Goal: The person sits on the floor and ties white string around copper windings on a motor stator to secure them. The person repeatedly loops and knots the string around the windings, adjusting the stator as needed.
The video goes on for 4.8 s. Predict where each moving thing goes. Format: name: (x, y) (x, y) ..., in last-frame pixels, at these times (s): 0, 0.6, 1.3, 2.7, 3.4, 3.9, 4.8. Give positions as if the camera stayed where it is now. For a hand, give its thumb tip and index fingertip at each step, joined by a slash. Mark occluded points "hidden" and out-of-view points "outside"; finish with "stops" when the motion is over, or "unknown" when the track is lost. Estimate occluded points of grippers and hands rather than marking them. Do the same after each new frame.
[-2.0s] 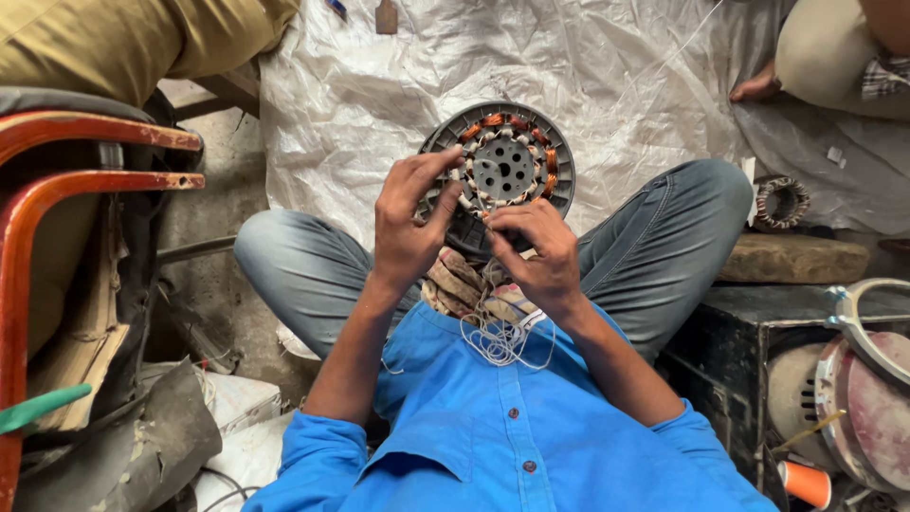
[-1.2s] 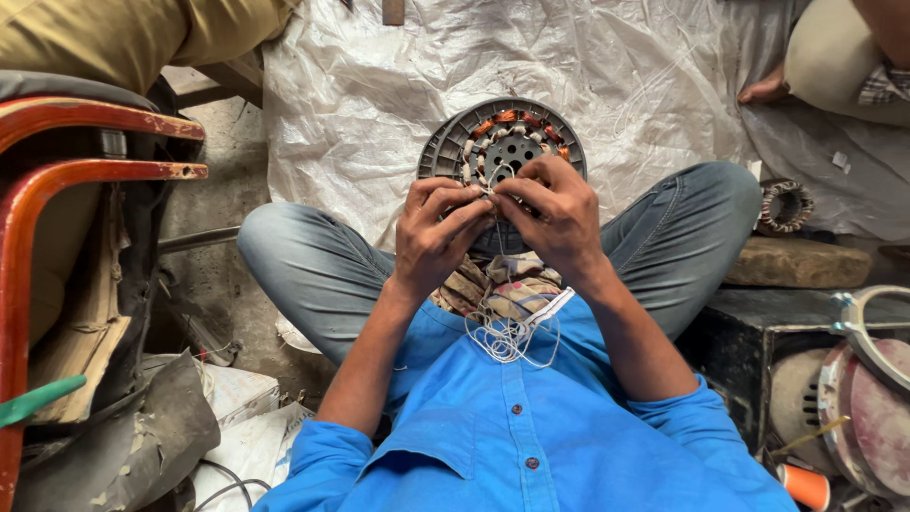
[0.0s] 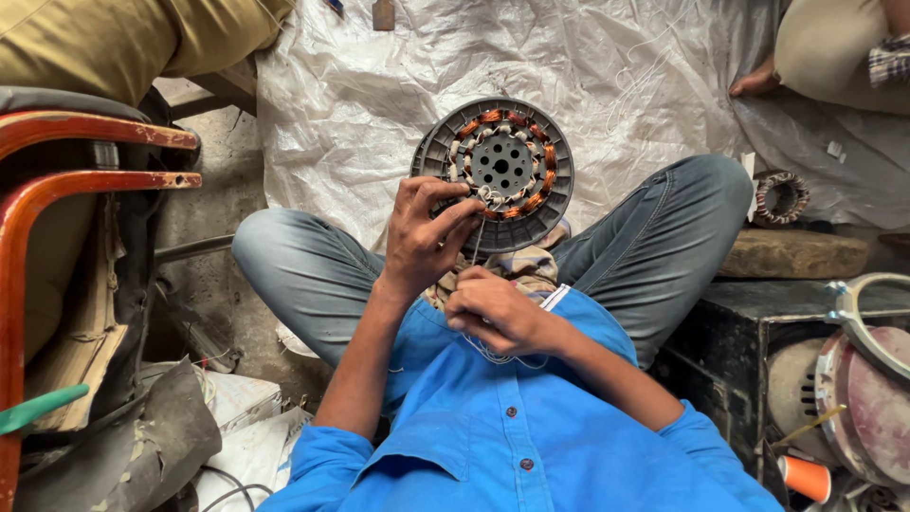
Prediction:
white string: (481, 306) (492, 332) (492, 327) (497, 338) (494, 338) (464, 242) (458, 232)
left hand: (477, 221)/(478, 205) (477, 222)/(477, 206) (476, 222)/(478, 205) (513, 334)/(515, 285) (503, 330)/(495, 276) (285, 265)/(291, 266) (416, 269)/(391, 230)
right hand: (454, 330)/(452, 326) (467, 258)/(489, 242) (489, 280)/(476, 279) (529, 312)/(529, 300) (508, 306)/(510, 296) (634, 217)/(641, 208) (540, 272)/(542, 260)

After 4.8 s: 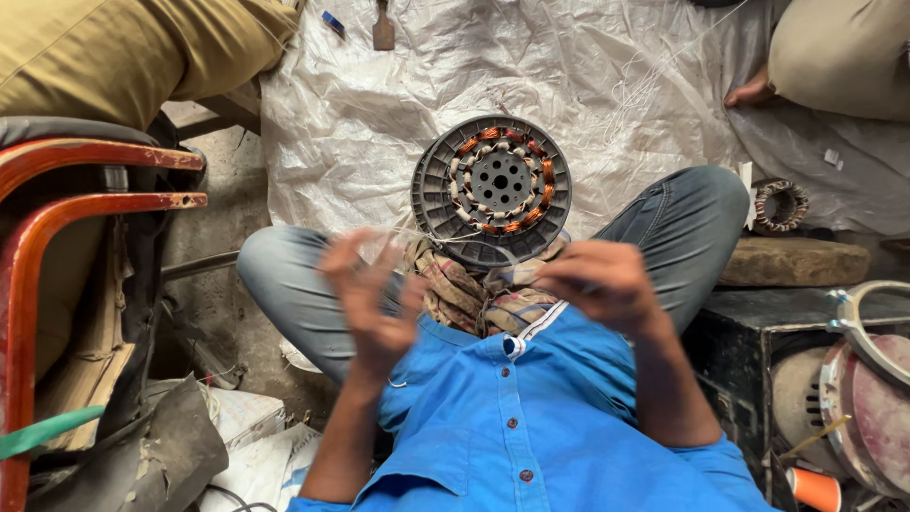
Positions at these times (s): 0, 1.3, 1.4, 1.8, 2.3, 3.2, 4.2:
white string: (462, 243) (444, 255) (445, 252) (461, 284) (484, 275) (495, 259) (461, 233)
left hand: (421, 280)/(396, 242) (272, 288)/(310, 285) (267, 290)/(305, 289) (353, 349)/(364, 339) (473, 259)/(468, 233) (479, 261)/(485, 251) (479, 247)/(479, 240)
right hand: (544, 282)/(545, 270) (595, 240)/(598, 229) (599, 235)/(604, 223) (628, 217)/(632, 202) (521, 291)/(511, 286) (520, 267)/(521, 251) (514, 207)/(524, 211)

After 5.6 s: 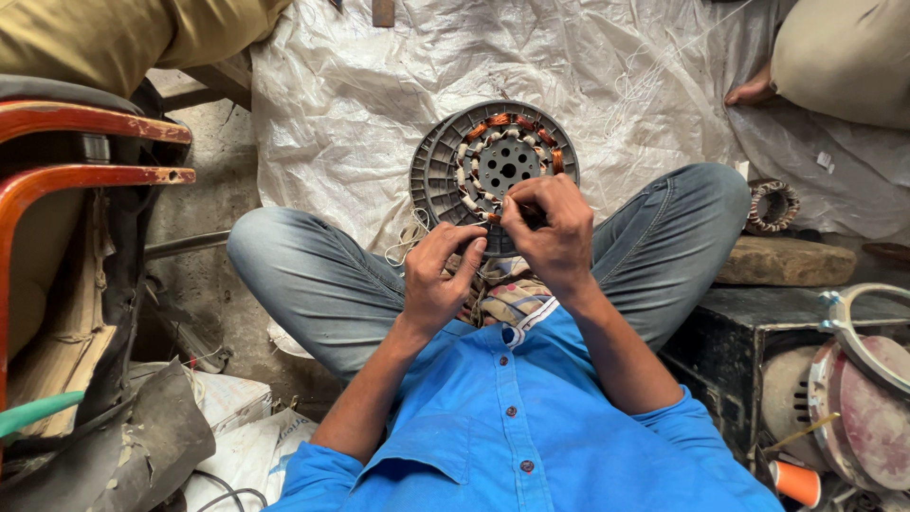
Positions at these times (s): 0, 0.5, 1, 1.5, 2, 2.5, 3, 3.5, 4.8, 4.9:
white string: (462, 228) (427, 221) (471, 259) (479, 267) (574, 232) (507, 229) (502, 255) (499, 312) (494, 334) (489, 349)
left hand: (484, 240)/(482, 229) (492, 234)/(487, 225) (490, 270)/(481, 255) (498, 336)/(503, 328) (450, 251)/(473, 251) (456, 261)/(473, 242) (465, 257)/(480, 247) (461, 261)/(477, 248) (456, 271)/(474, 262) (460, 274)/(477, 264)
right hand: (509, 198)/(517, 202) (505, 203)/(514, 200) (463, 314)/(462, 297) (516, 305)/(506, 290) (843, 204)/(835, 206) (507, 248)/(517, 240) (517, 266)/(536, 250) (518, 378)/(516, 366) (524, 403)/(519, 391) (504, 333)/(510, 318)

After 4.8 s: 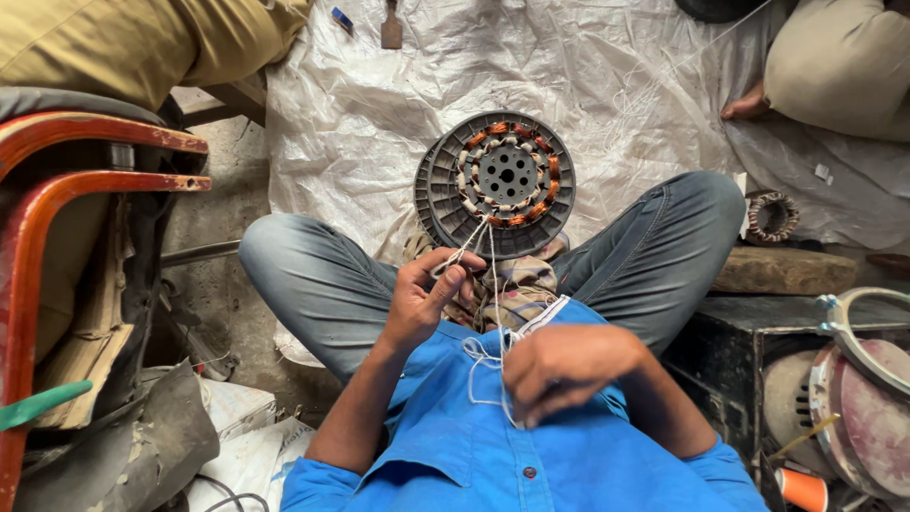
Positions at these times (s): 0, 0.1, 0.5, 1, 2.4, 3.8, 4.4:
left hand: (461, 273)/(479, 266) (465, 276)/(482, 268) (468, 307)/(492, 289) (470, 307)/(493, 277) (476, 211)/(480, 192) (481, 228)/(485, 209) (479, 227)/(484, 210)
right hand: (526, 402)/(522, 390) (507, 334)/(513, 320) (499, 282)/(504, 275) (502, 258)/(517, 244) (491, 243)/(494, 229) (490, 247)/(502, 239) (478, 283)/(494, 265)

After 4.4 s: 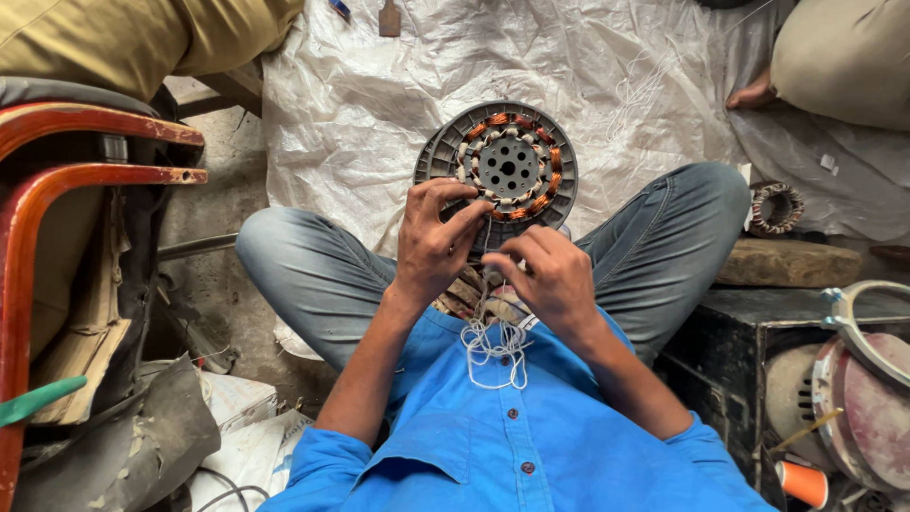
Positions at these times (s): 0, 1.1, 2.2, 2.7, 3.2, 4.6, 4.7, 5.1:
white string: (495, 341) (497, 340) (500, 333) (496, 336) (497, 327) (493, 300) (476, 264) (462, 264)
left hand: (479, 220)/(485, 203) (486, 223)/(490, 209) (492, 299)/(493, 285) (479, 315)/(475, 282) (468, 314)/(473, 311) (464, 295)/(473, 286) (380, 266)/(392, 268) (439, 282)/(428, 244)
right hand: (478, 277)/(495, 259) (498, 301)/(485, 303) (641, 264)/(630, 259) (576, 304)/(577, 295) (665, 234)/(666, 224) (515, 298)/(518, 286) (542, 273)/(546, 262) (523, 290)/(526, 278)

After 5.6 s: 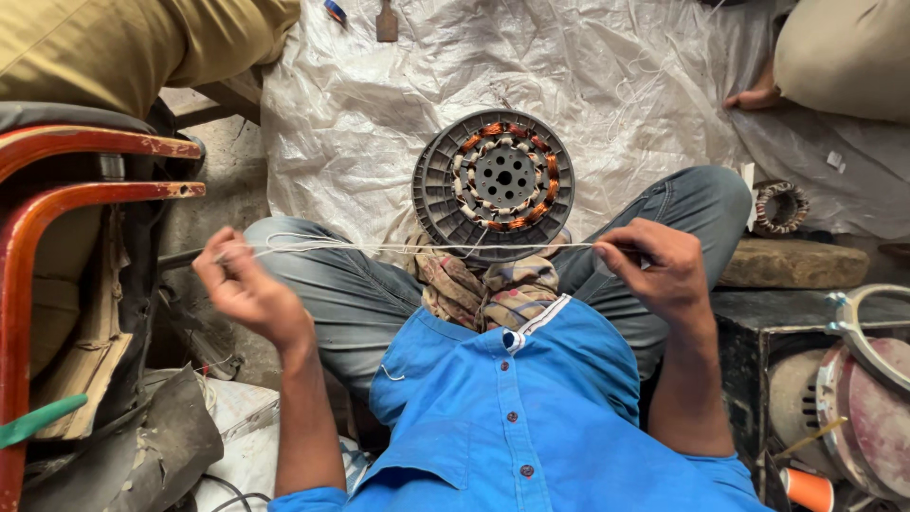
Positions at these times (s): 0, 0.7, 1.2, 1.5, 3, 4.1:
white string: (412, 247) (421, 264) (408, 250) (407, 250) (411, 243) (405, 240)
left hand: (238, 244)/(243, 233) (348, 257)/(360, 256) (504, 316)/(495, 266) (475, 288)/(475, 281) (495, 280)/(492, 278) (485, 258)/(481, 254)
right hand: (589, 250)/(596, 241) (557, 273)/(557, 257) (511, 306)/(508, 291) (531, 279)/(528, 263) (513, 278)/(514, 264) (519, 212)/(526, 215)

